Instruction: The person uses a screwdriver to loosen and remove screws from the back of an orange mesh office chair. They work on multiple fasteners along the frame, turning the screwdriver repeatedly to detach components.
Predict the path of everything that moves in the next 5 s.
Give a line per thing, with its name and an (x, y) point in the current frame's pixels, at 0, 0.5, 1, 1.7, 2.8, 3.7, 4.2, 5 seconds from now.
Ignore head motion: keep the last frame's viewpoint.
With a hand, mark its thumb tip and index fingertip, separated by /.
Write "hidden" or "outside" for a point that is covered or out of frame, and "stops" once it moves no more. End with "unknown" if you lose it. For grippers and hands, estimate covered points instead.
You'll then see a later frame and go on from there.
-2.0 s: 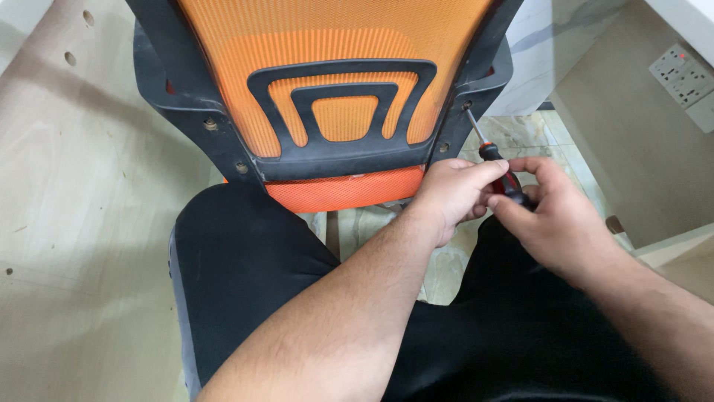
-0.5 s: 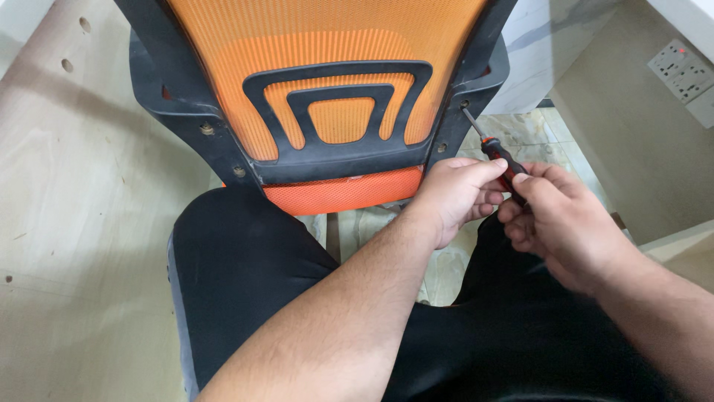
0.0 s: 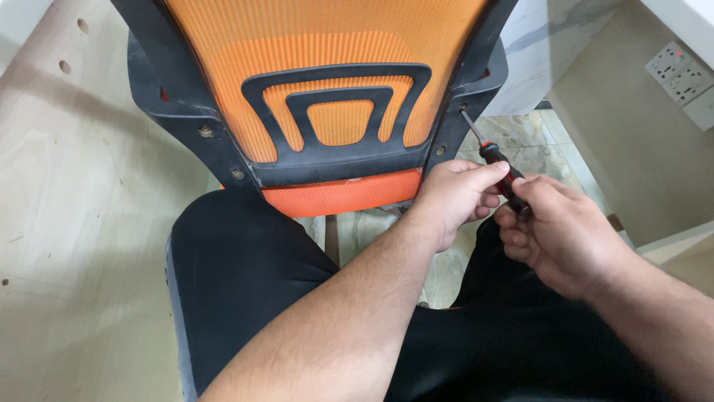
left hand: (504, 163)/(498, 181) (501, 164)/(498, 184) (500, 164)/(496, 188) (492, 160)/(493, 185) (496, 161)/(474, 151) (501, 166)/(497, 185) (498, 171)/(496, 185) (506, 173)/(497, 191)
right hand: (514, 182)/(505, 190) (507, 181)/(500, 190) (504, 182)/(497, 186) (496, 202)/(491, 172) (495, 188)/(489, 146) (511, 192)/(500, 206) (510, 192)/(501, 195) (511, 189)/(499, 196)

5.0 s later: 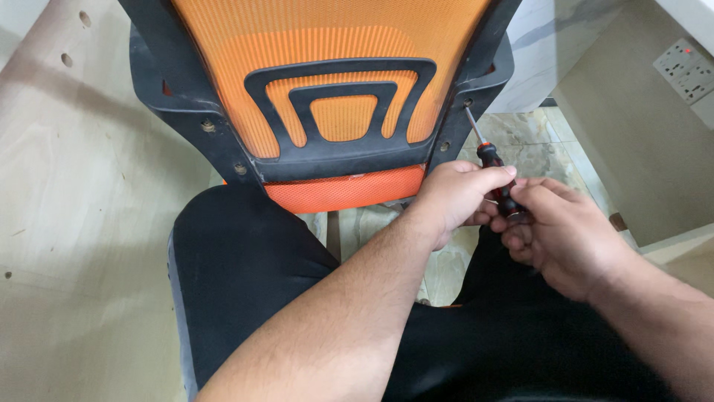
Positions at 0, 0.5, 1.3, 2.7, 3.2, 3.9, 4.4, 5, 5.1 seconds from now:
left hand: (511, 169)/(501, 187) (506, 170)/(499, 185) (511, 176)/(503, 190) (509, 170)/(501, 189) (505, 167)/(502, 183) (506, 167)/(501, 190) (515, 175)/(506, 193) (505, 166)/(504, 171) (507, 169)/(507, 173)
right hand: (516, 185)/(503, 192) (515, 182)/(501, 186) (505, 193)/(501, 184) (506, 184)/(494, 185) (507, 183)/(493, 187) (505, 208)/(522, 189) (496, 220)/(526, 194) (503, 184)/(495, 186) (507, 178)/(496, 185)

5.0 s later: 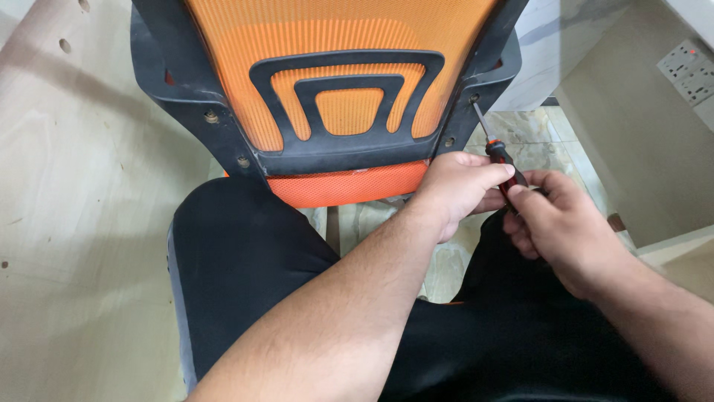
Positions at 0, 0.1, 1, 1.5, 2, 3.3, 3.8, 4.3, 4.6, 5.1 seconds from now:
left hand: (511, 165)/(509, 169) (512, 168)/(512, 172) (513, 165)/(513, 176) (500, 154)/(503, 167) (507, 164)/(507, 175) (514, 168)/(507, 175) (515, 170)/(510, 189) (510, 160)/(505, 178) (513, 172)/(506, 195) (511, 167)/(507, 188)
right hand: (509, 182)/(500, 185) (513, 176)/(501, 184) (513, 181)/(499, 189) (510, 181)/(499, 187) (513, 179)/(500, 183) (516, 190)/(501, 177) (500, 194)/(486, 183) (515, 186)/(499, 198) (496, 203)/(503, 187) (499, 203)/(515, 181)

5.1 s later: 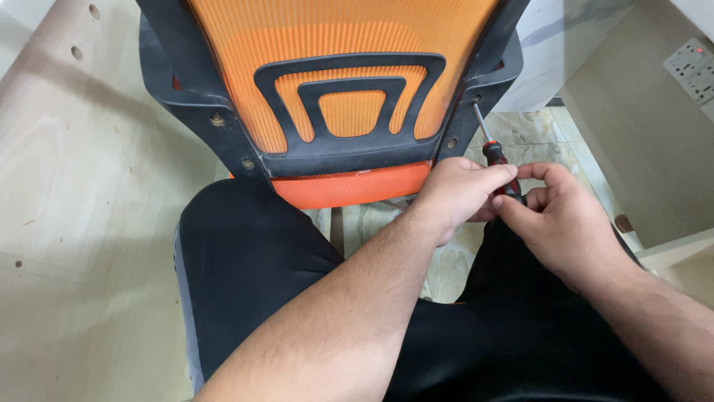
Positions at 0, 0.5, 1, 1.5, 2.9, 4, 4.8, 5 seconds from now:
right hand: (501, 203)/(517, 181) (501, 189)/(496, 178) (489, 184)/(481, 181) (509, 185)/(497, 181) (516, 187)/(497, 183) (510, 200)/(506, 187) (509, 194)/(496, 185) (510, 192)/(496, 186)

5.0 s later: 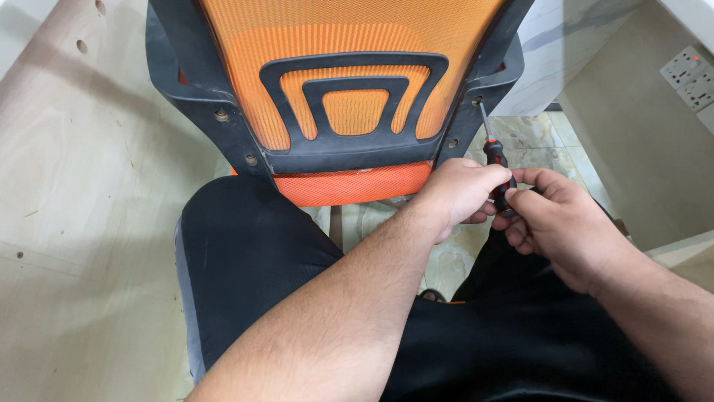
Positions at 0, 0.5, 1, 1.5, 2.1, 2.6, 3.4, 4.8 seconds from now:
right hand: (510, 191)/(496, 185) (526, 181)/(507, 185) (505, 203)/(525, 182) (503, 189)/(509, 172) (508, 190)/(493, 190) (505, 191)/(493, 190) (509, 187)/(497, 178) (498, 199)/(507, 174)

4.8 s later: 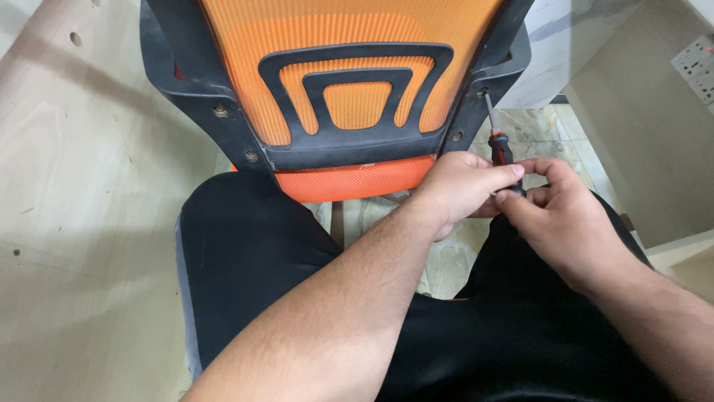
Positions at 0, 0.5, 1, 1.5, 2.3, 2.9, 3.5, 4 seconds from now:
red and black screwdriver: (502, 151) (499, 152) (502, 151) (498, 152) (518, 133) (447, 158) (443, 158) (435, 182)
orange mesh office chair: (353, 87) (353, 87) (353, 87) (353, 87) (354, 94) (370, 92) (368, 93) (362, 99)
left hand: (520, 167)/(518, 186) (515, 166)/(510, 183) (514, 162)/(515, 181) (510, 168)/(511, 186) (489, 165)/(486, 174) (382, 166)/(378, 174) (331, 182)/(298, 185) (354, 166)/(333, 183)
right hand: (504, 198)/(514, 171) (509, 192)/(512, 172) (507, 187)/(498, 173) (515, 190)/(494, 182) (531, 146)/(524, 169) (469, 174)/(463, 182) (458, 171)/(452, 180) (470, 189)/(451, 194)

